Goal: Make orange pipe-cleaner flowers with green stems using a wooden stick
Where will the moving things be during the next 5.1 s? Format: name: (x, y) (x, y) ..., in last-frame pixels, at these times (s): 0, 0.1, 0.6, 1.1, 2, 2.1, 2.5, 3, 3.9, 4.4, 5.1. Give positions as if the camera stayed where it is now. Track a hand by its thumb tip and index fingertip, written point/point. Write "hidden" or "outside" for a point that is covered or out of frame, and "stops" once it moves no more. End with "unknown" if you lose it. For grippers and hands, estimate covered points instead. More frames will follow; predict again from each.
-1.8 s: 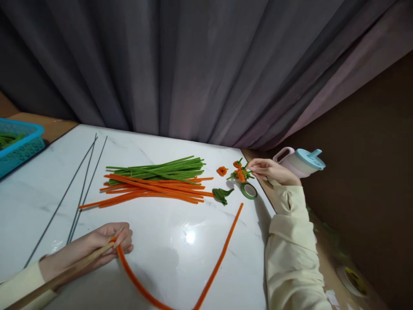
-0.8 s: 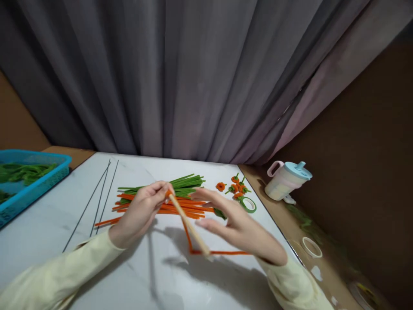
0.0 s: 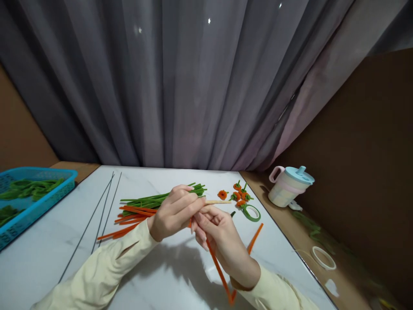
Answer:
wooden stick: (213, 202) (210, 197) (211, 214) (212, 231) (232, 205) (232, 204) (211, 192) (217, 227) (225, 180) (225, 203) (208, 211)
long orange pipe cleaner: (227, 291) (230, 291) (258, 229) (270, 220) (258, 224) (232, 239) (228, 258) (268, 218) (273, 234) (227, 248) (264, 227)
left hand: (202, 212)/(208, 202) (199, 211)/(208, 199) (199, 205)/(205, 204) (196, 197)/(202, 210) (202, 194)/(210, 189) (199, 197)/(212, 193) (190, 193)/(202, 192) (194, 198)/(203, 208) (203, 195)/(197, 198) (195, 197)/(207, 199) (186, 192)/(197, 200)
right hand: (197, 210)/(195, 219) (199, 209)/(197, 218) (204, 219)/(206, 232) (231, 219)/(217, 220) (207, 207)/(211, 209) (206, 207)/(210, 211) (197, 206)/(197, 219) (228, 213)/(219, 214) (209, 194)/(211, 206) (200, 204)/(203, 221) (214, 200)/(208, 192)

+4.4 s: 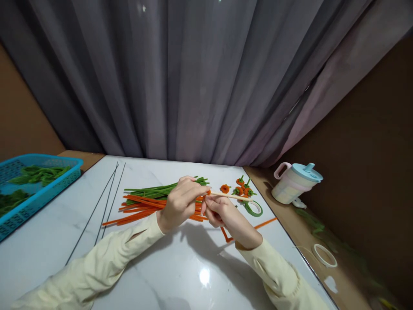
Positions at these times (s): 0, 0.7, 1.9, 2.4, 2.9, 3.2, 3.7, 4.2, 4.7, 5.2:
wooden stick: (229, 196) (211, 204) (226, 187) (227, 204) (228, 226) (234, 191) (224, 187) (223, 205) (222, 226) (230, 192)
long orange pipe cleaner: (228, 240) (268, 222) (248, 227) (272, 226) (207, 200) (204, 186) (246, 217) (260, 225) (206, 200) (262, 231)
left hand: (198, 189)/(210, 191) (189, 184)/(200, 192) (204, 182)/(206, 185) (201, 188)/(206, 195) (208, 190)/(206, 199) (206, 182)/(202, 188) (199, 177)/(200, 182) (195, 190)/(205, 195) (205, 188)/(202, 199) (205, 184)/(205, 189)
right hand: (203, 196)/(206, 213) (217, 193)/(212, 185) (206, 191)/(206, 200) (223, 201)/(213, 202) (213, 196)/(216, 206) (213, 189)/(207, 190) (207, 187)/(207, 200) (207, 201)/(213, 213) (214, 197)/(222, 210) (205, 191)/(204, 200)

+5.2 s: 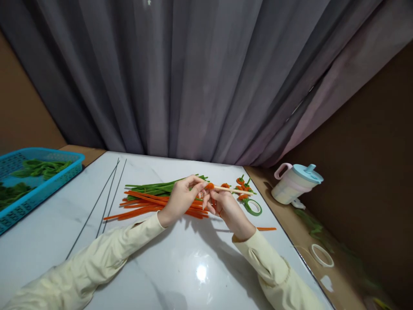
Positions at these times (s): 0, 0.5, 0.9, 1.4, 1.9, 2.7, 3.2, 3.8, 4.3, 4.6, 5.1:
wooden stick: (231, 190) (217, 200) (205, 209) (233, 227) (220, 191) (213, 220) (219, 238) (213, 236) (207, 231) (208, 230) (219, 233)
long orange pipe cleaner: (261, 229) (267, 235) (209, 205) (207, 198) (219, 227) (202, 204) (204, 202) (205, 201) (216, 239) (217, 240) (203, 194)
left hand: (206, 182)/(206, 187) (201, 190)/(209, 191) (197, 195)/(202, 203) (207, 187)/(203, 198) (197, 178)/(199, 183) (197, 190)/(195, 203) (209, 190)/(203, 197) (207, 185)/(206, 193) (212, 182)/(219, 185) (215, 184)/(216, 198) (205, 181)/(199, 183)
right hand: (206, 189)/(205, 197) (208, 192)/(209, 204) (226, 213)/(217, 214) (216, 196)/(218, 208) (203, 189)/(201, 198) (216, 205)/(214, 214) (209, 204)/(206, 216) (209, 209)/(207, 218) (206, 201)/(207, 212) (206, 202)/(216, 213) (210, 201)/(208, 212)

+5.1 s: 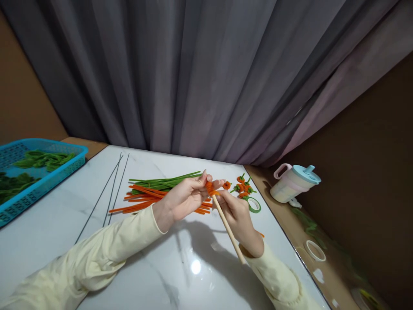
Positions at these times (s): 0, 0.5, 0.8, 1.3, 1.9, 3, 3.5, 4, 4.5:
wooden stick: (227, 226) (227, 208) (215, 200) (216, 184) (209, 225) (195, 243) (186, 262) (172, 288) (176, 286)
long orange pipe cleaner: (211, 189) (207, 248) (204, 253) (222, 249) (206, 193) outside outside (234, 297) (244, 300)
left hand: (212, 177)/(208, 179) (218, 174)/(216, 187) (225, 181)/(224, 193) (218, 186)/(217, 199) (214, 178)/(210, 187) (207, 243)/(209, 242) (194, 256)/(199, 254) (187, 247)/(185, 252) (186, 217)/(180, 230)
right hand: (217, 197)/(215, 207) (209, 199)/(205, 220) (210, 202)/(197, 218) (212, 199)/(209, 216) (211, 208)/(215, 218) (193, 240)/(190, 259) (186, 252)/(179, 260) (177, 258)/(176, 266) (183, 248)/(185, 261)

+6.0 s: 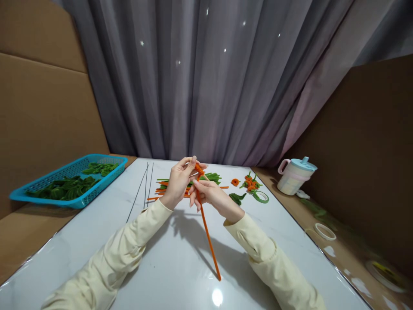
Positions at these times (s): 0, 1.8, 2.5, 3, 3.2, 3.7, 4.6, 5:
wooden stick: (205, 176) (205, 208) (220, 215) (219, 213) (219, 213) (219, 212) (219, 207) (215, 199)
long orange pipe cleaner: (205, 226) (168, 246) (193, 231) (194, 226) (192, 227) (190, 231) (201, 220) (202, 220)
white tape roll: (325, 232) hidden (294, 210) (234, 206) (237, 206) (235, 205) (221, 185) (218, 188)
left hand: (198, 157)/(198, 165) (198, 181)/(198, 185) (215, 188)/(214, 196) (215, 187)/(213, 196) (215, 188)/(213, 196) (215, 186)/(213, 195) (211, 184)/(210, 192) (211, 184)/(208, 192)
right hand: (192, 179)/(191, 192) (315, 224)/(316, 232) (292, 210)/(293, 215) (235, 199)/(233, 204) (240, 199)/(237, 202) (232, 210)/(232, 209) (223, 183)/(222, 183) (212, 201)/(210, 186)

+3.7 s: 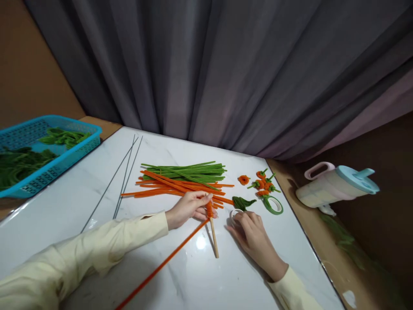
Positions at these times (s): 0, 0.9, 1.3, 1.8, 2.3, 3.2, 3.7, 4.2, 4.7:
wooden stick: (214, 233) (216, 226) (212, 212) hidden hidden hidden hidden hidden hidden
long orange pipe cleaner: (166, 260) (186, 243) (188, 243) (193, 247) (200, 250) stops
white tape roll: (237, 217) (224, 196) (222, 194) (218, 202) (219, 202) (221, 199) (218, 200) stops
left hand: (215, 194)/(210, 202) (210, 190)/(207, 196) (209, 189)/(205, 195) (210, 188)/(202, 196) (212, 191)/(202, 199) (212, 192)/(205, 200) (211, 193)/(206, 201) (211, 191)/(206, 200) (210, 190)/(204, 198)
right hand: (232, 224)/(232, 222) (228, 199)/(226, 194) (207, 215)/(208, 190) (214, 219)/(208, 196) (215, 215)/(208, 202) (218, 212)/(212, 201) (215, 215)/(208, 201) (216, 210)/(214, 197) (215, 212)/(209, 198)

